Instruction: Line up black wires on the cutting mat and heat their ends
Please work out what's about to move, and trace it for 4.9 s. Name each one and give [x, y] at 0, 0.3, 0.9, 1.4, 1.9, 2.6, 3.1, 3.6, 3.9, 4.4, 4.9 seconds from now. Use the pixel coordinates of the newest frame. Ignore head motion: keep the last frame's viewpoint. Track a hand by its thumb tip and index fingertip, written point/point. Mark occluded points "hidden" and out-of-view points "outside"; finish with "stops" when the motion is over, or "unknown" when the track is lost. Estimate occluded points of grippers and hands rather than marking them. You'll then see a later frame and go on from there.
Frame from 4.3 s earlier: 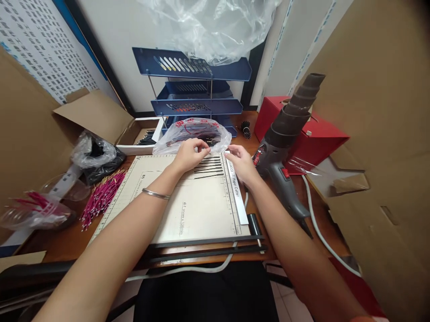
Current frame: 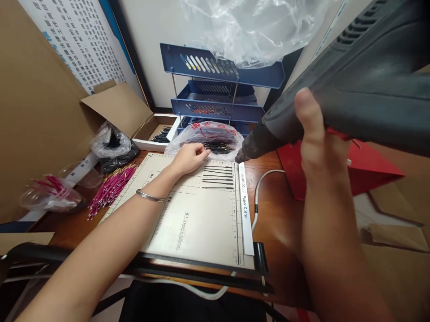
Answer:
dark grey heat gun: [349, 85] [341, 87] [331, 88] [331, 86] [344, 81] [336, 82] [340, 83] [330, 81] [332, 80] [325, 86] [327, 85]
left hand: [209, 151]/[200, 158] [208, 150]/[198, 159] [205, 151]/[192, 160] [204, 151]/[190, 159] [204, 154]/[185, 162] [193, 156]/[178, 160] [188, 146]/[173, 154] [165, 133]/[165, 146] [166, 136]/[165, 148] [170, 139]/[170, 150] [175, 143]/[174, 154]
right hand: [297, 93]/[316, 73] [289, 101]/[307, 79] [292, 107]/[295, 80] [286, 106]/[298, 77] [296, 97]/[305, 72] [292, 100]/[299, 77] [300, 103]/[297, 72] [306, 103]/[306, 67] [310, 98]/[309, 62] [290, 107]/[297, 71] [300, 105]/[295, 71]

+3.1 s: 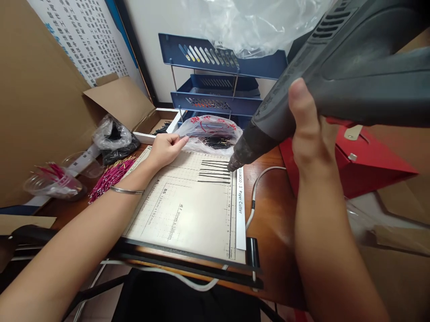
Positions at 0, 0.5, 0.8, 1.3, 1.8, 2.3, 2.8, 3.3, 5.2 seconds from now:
dark grey heat gun: [343, 64] [332, 64] [334, 63] [325, 68] [327, 66] [326, 71] [328, 72] [334, 65] [332, 67]
left hand: [186, 139]/[170, 147] [163, 126]/[163, 139] [165, 129]/[164, 141] [169, 132]/[168, 143] [174, 137]/[172, 148] [174, 137]/[172, 149] stops
right hand: [296, 88]/[296, 54] [305, 88]/[307, 49] [308, 82]/[310, 44] [284, 92]/[295, 53] [293, 88]/[293, 52] [280, 95]/[296, 59] [283, 92]/[291, 67] [305, 91]/[298, 55] [306, 82]/[306, 53]

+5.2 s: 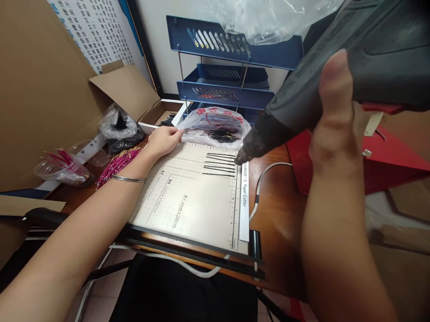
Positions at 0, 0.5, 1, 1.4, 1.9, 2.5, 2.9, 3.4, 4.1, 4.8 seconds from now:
dark grey heat gun: [359, 49] [351, 39] [356, 38] [367, 50] [363, 53] [360, 56] [356, 55] [362, 50] [354, 61] [368, 54]
left hand: [183, 130]/[179, 142] [183, 131]/[179, 142] [192, 135]/[187, 141] [217, 172]/[218, 139] [217, 170]/[217, 142] [217, 165]/[215, 142] [216, 165]/[215, 143] [215, 161]/[214, 143] [216, 159]/[213, 142] [214, 152]/[214, 141]
right hand: [328, 67]/[330, 34] [337, 63]/[324, 34] [354, 61]/[323, 42] [336, 77]/[334, 40] [331, 73]/[328, 39] [314, 78]/[322, 46] [309, 81]/[314, 54] [311, 69]/[318, 43] [297, 78]/[314, 49] [310, 72]/[320, 52]

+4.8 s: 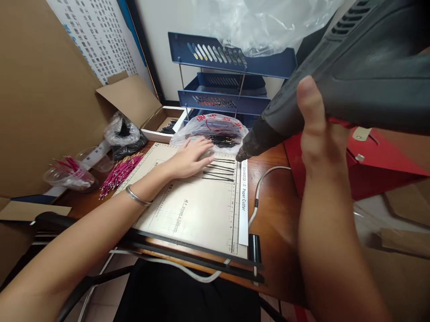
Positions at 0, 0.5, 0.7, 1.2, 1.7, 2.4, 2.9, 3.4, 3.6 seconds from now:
dark grey heat gun: [349, 70] [348, 67] [351, 63] [366, 57] [354, 63] [369, 54] [370, 56] [354, 63] [357, 64]
left hand: [214, 157]/[214, 146] [221, 172]/[217, 156] [219, 169]/[216, 154] [218, 172]/[218, 159] [221, 172]/[216, 156] [219, 168]/[213, 152] [212, 169]/[213, 153] [225, 186]/[215, 160] [224, 185]/[213, 159]
right hand: [298, 85]/[308, 65] [292, 86]/[303, 70] [298, 88]/[307, 66] [301, 85]/[316, 62] [298, 80]/[310, 64] [308, 83]/[313, 69] [309, 83]/[318, 62] [297, 88]/[308, 70] [299, 88]/[311, 69]

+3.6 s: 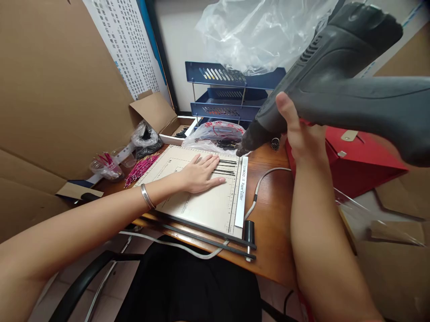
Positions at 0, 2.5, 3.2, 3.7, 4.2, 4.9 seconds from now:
dark grey heat gun: [319, 80] [315, 92] [311, 117] [310, 130] [299, 150] [300, 151]
left hand: [226, 179]/[218, 159] [220, 139]/[206, 160] unknown
right hand: [278, 98]/[290, 84] [342, 66]/[296, 80] unknown

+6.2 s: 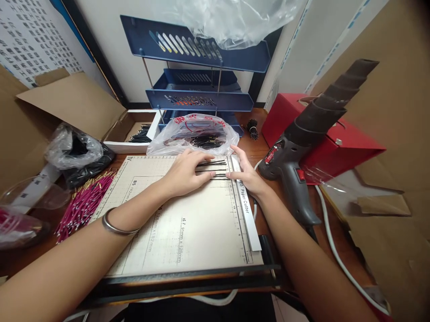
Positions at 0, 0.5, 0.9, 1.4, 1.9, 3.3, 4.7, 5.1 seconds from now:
left hand: [214, 173]/[213, 163] [212, 171]/[212, 162] [208, 168]/[213, 164] [205, 166]/[213, 164] [207, 168]/[213, 168] [212, 177]/[209, 175] [211, 177]/[213, 176] [208, 176]/[214, 175]

